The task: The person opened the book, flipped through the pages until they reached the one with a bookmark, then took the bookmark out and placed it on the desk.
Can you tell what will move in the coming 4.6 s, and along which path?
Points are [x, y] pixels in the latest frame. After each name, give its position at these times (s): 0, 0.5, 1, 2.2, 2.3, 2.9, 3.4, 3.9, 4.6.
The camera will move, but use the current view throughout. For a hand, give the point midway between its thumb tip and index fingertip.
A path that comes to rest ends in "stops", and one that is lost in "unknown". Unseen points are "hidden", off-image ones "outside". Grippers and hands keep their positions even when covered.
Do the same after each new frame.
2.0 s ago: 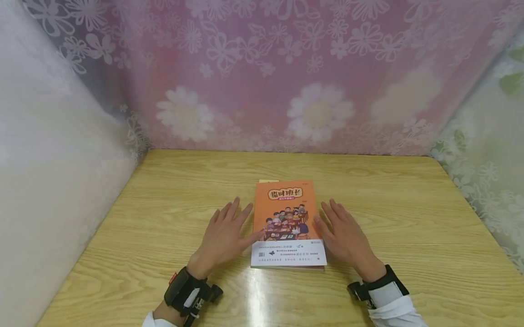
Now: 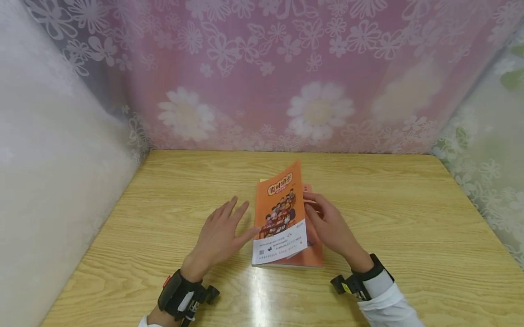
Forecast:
orange illustrated paperback book: [283, 220] [283, 222] [278, 223] [260, 221] stops
left hand: [256, 215] [260, 209] [272, 214] [225, 230] [226, 232] [234, 238] [235, 240] [239, 240] [268, 247]
right hand: [305, 201] [286, 198] [271, 202] [300, 215] [301, 217] [309, 231] [311, 238] [307, 236] [301, 234]

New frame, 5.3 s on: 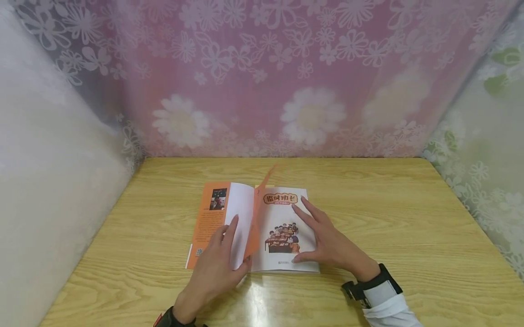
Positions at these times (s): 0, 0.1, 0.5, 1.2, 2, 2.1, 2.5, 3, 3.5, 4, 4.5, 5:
left hand: [246, 237] [239, 234] [215, 226] [229, 243] [259, 256] [262, 255] [260, 247] [230, 230] [225, 238] [234, 247] [250, 248] [264, 255]
right hand: [296, 233] [297, 234] [300, 238] [303, 245] [296, 242] [295, 241] [294, 240] [298, 238] [301, 245] [303, 247] [301, 246] [294, 242]

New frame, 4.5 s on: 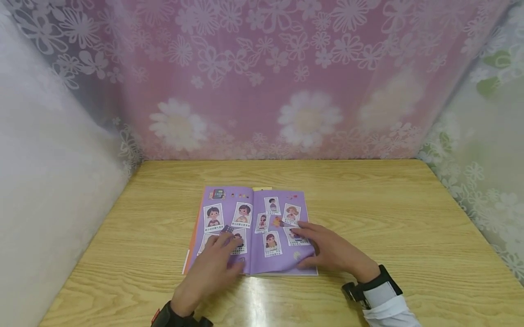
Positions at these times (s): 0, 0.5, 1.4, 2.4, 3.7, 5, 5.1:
left hand: [248, 250] [261, 258] [217, 233] [241, 251] [240, 238] [246, 244] [252, 248]

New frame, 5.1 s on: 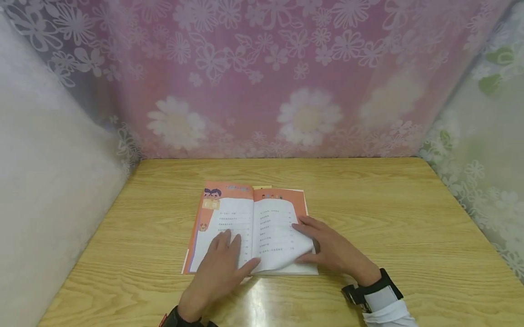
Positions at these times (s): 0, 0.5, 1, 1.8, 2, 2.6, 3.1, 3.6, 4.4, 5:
left hand: [251, 248] [258, 253] [255, 250] [219, 233] [221, 242] [234, 246] [238, 250] [264, 259] [242, 235] [223, 236]

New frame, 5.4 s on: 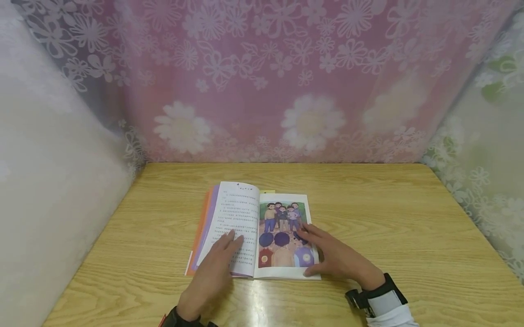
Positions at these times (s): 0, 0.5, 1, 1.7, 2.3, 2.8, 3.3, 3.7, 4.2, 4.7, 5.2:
left hand: [236, 249] [260, 260] [266, 260] [255, 248] [227, 233] [243, 243] [276, 254] [269, 246] [236, 236] [227, 244] [238, 251]
right hand: [303, 252] [300, 247] [295, 242] [302, 236] [304, 252] [301, 247] [298, 242] [297, 232] [303, 247] stops

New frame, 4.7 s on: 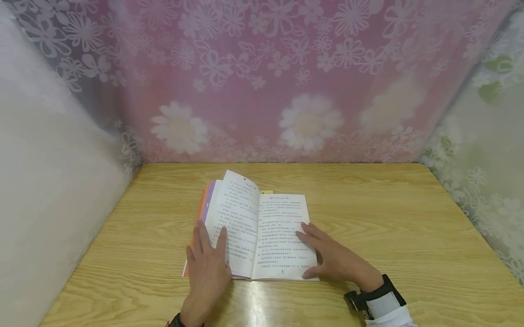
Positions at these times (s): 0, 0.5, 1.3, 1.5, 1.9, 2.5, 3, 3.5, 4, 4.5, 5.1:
left hand: [225, 245] [236, 252] [251, 249] [229, 239] [231, 242] [243, 252] [268, 254] [238, 234] [232, 238] [237, 250] [264, 258]
right hand: [302, 253] [302, 250] [296, 234] [299, 242] [303, 253] [303, 249] [295, 234] [297, 238] [304, 248] stops

